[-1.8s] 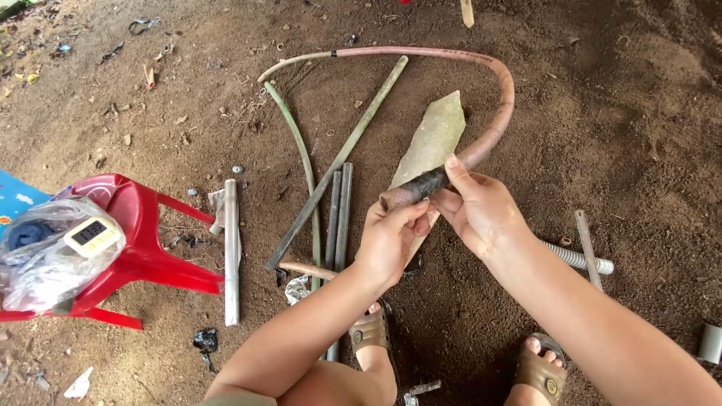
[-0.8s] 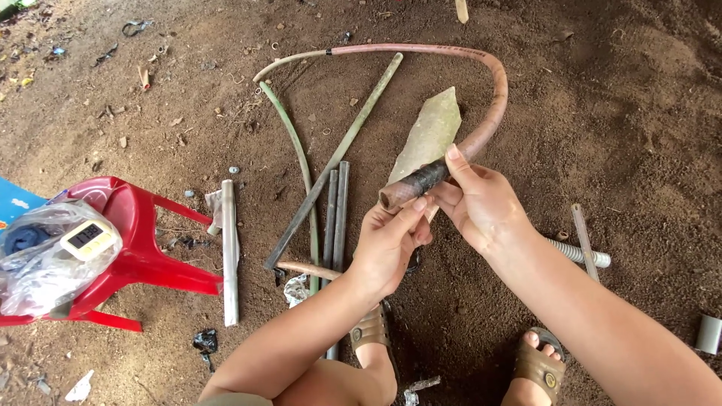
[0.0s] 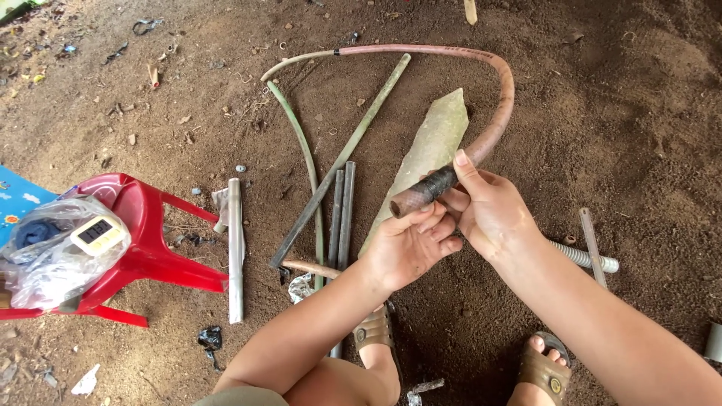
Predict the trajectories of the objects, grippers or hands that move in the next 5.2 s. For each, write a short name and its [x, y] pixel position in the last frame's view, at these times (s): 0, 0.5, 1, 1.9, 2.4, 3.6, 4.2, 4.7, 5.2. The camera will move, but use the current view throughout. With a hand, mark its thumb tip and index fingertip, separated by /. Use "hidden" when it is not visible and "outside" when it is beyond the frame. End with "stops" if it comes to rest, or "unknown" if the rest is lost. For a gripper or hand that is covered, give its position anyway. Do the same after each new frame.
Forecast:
long pink hose with black tape: [481, 55] [476, 53] [479, 55] [478, 56] [477, 54] [486, 57] [478, 55] [490, 57] [499, 58]
left hand: [429, 199]/[416, 223] [450, 211]/[454, 216] [431, 213]/[434, 210] [428, 210]/[427, 221] [442, 211]/[438, 220] [422, 226]/[434, 225] [462, 246]/[470, 255] [402, 226]/[422, 213] [418, 233]/[405, 199]
right hand: [464, 157]/[456, 175] [455, 159]/[450, 179] [459, 156]/[460, 175] [459, 165]/[456, 181] [459, 169]/[455, 186] [441, 176]/[444, 190] [418, 188]/[427, 205] [444, 202]/[451, 208] [438, 209]/[452, 213]

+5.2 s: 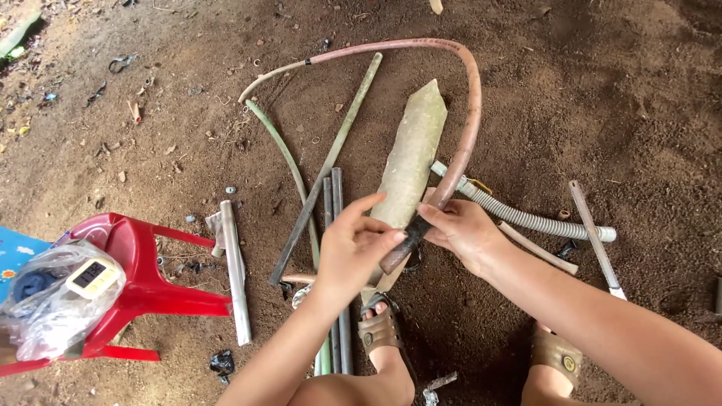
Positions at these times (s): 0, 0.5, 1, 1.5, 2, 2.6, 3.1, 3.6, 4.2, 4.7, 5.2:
long pink hose with black tape: [453, 46] [454, 48] [441, 55] [446, 56] [448, 57] [449, 58] [449, 59] [453, 58] [437, 82] [460, 65] [458, 66]
left hand: [399, 234]/[384, 201] [426, 264]/[410, 219] [429, 264]/[411, 214] [428, 265]/[413, 218] [429, 268]/[417, 225] [426, 266]/[420, 225] [431, 264]/[423, 227] [434, 265]/[425, 232] [449, 307]/[454, 274] [447, 297]/[431, 250] [451, 300]/[437, 253]
right hand: [419, 206]/[437, 207] [423, 199]/[443, 204] [443, 244]/[436, 220] [441, 241]/[436, 242] [446, 240]/[443, 241] [446, 232]/[449, 233] [450, 229]/[454, 230] [446, 226]/[451, 228] [468, 216]/[456, 207] [470, 276]/[464, 270] [466, 274]/[465, 269]

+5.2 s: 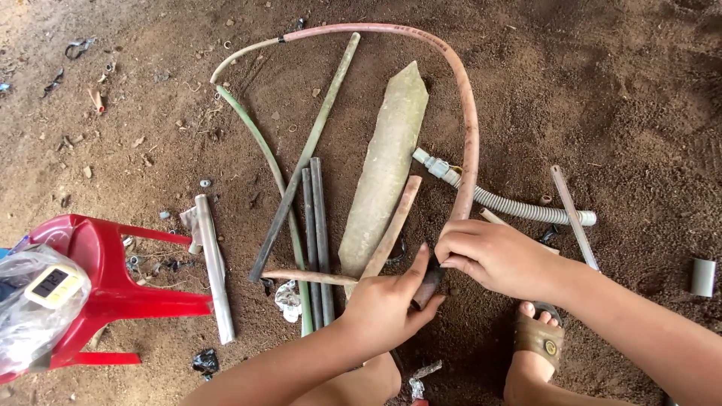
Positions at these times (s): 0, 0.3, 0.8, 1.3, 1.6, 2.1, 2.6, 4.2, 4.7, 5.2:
long pink hose with black tape: [441, 46] [441, 45] [441, 48] [434, 60] [447, 53] [459, 53] [460, 53] [404, 63] stops
left hand: [434, 293]/[420, 246] [436, 296]/[420, 248] [464, 336]/[466, 282] [449, 319]/[450, 251] [453, 321]/[452, 250] [453, 322]/[449, 248] [465, 323]/[458, 241] [462, 268]/[467, 276] [294, 249]/[289, 264] [311, 259]/[302, 274]
right hand: [450, 266]/[448, 261] [451, 263]/[451, 263] [451, 194]/[455, 199] [494, 184]/[480, 179] [516, 208]/[506, 201] [533, 220]/[513, 216] [554, 218]/[540, 217] unknown

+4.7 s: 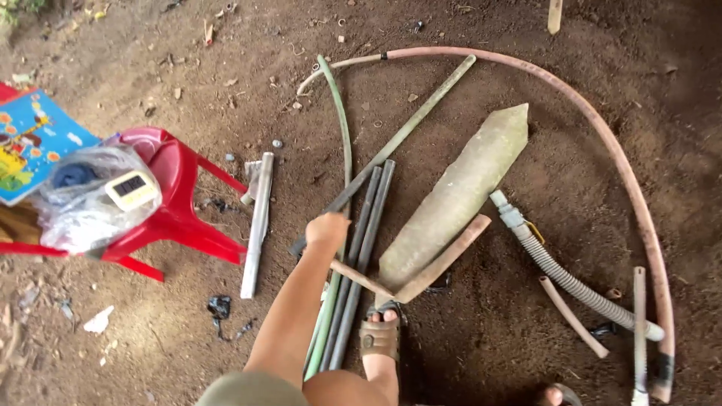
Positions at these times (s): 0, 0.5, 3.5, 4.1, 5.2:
short bent pink pipe: [440, 264] [440, 264] [419, 245] [440, 254] [436, 251]
saw blade with white wrapped handle: [640, 338] [640, 338] [721, 362] [645, 239] [457, 212]
left hand: [346, 222]/[335, 233] [357, 237]/[343, 248] [398, 279]/[388, 265] [420, 288]/[400, 274] [446, 296]/[449, 247]

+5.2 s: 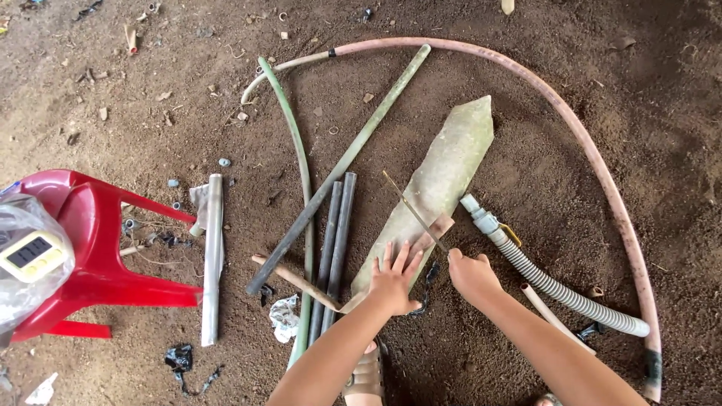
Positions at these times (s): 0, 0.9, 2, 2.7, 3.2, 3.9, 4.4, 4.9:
saw blade with white wrapped handle: [421, 220] [424, 230] [436, 245] [428, 232] [462, 265] [458, 262] [442, 243] [461, 263]
right hand: [471, 265]/[461, 270] [460, 278]/[470, 281] [515, 293]/[480, 268] [487, 291]/[471, 270] [556, 306]/[510, 294] [533, 317]/[507, 295] [489, 294]/[482, 271] [535, 330]/[512, 298]

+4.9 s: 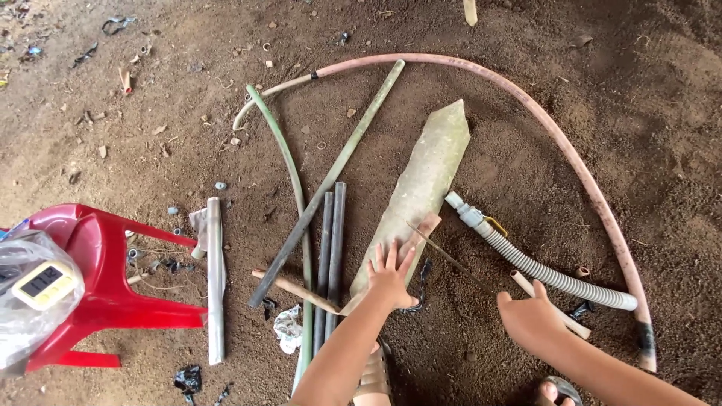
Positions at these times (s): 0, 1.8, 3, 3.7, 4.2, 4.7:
saw blade with white wrapped handle: [453, 261] [462, 250] [422, 242] [444, 261] [420, 240] [455, 272]
right hand: [530, 316]/[505, 288] [509, 278]/[534, 275] [471, 287]/[467, 266] [515, 306]/[493, 281] [474, 285]/[462, 261] [510, 333]/[505, 311]

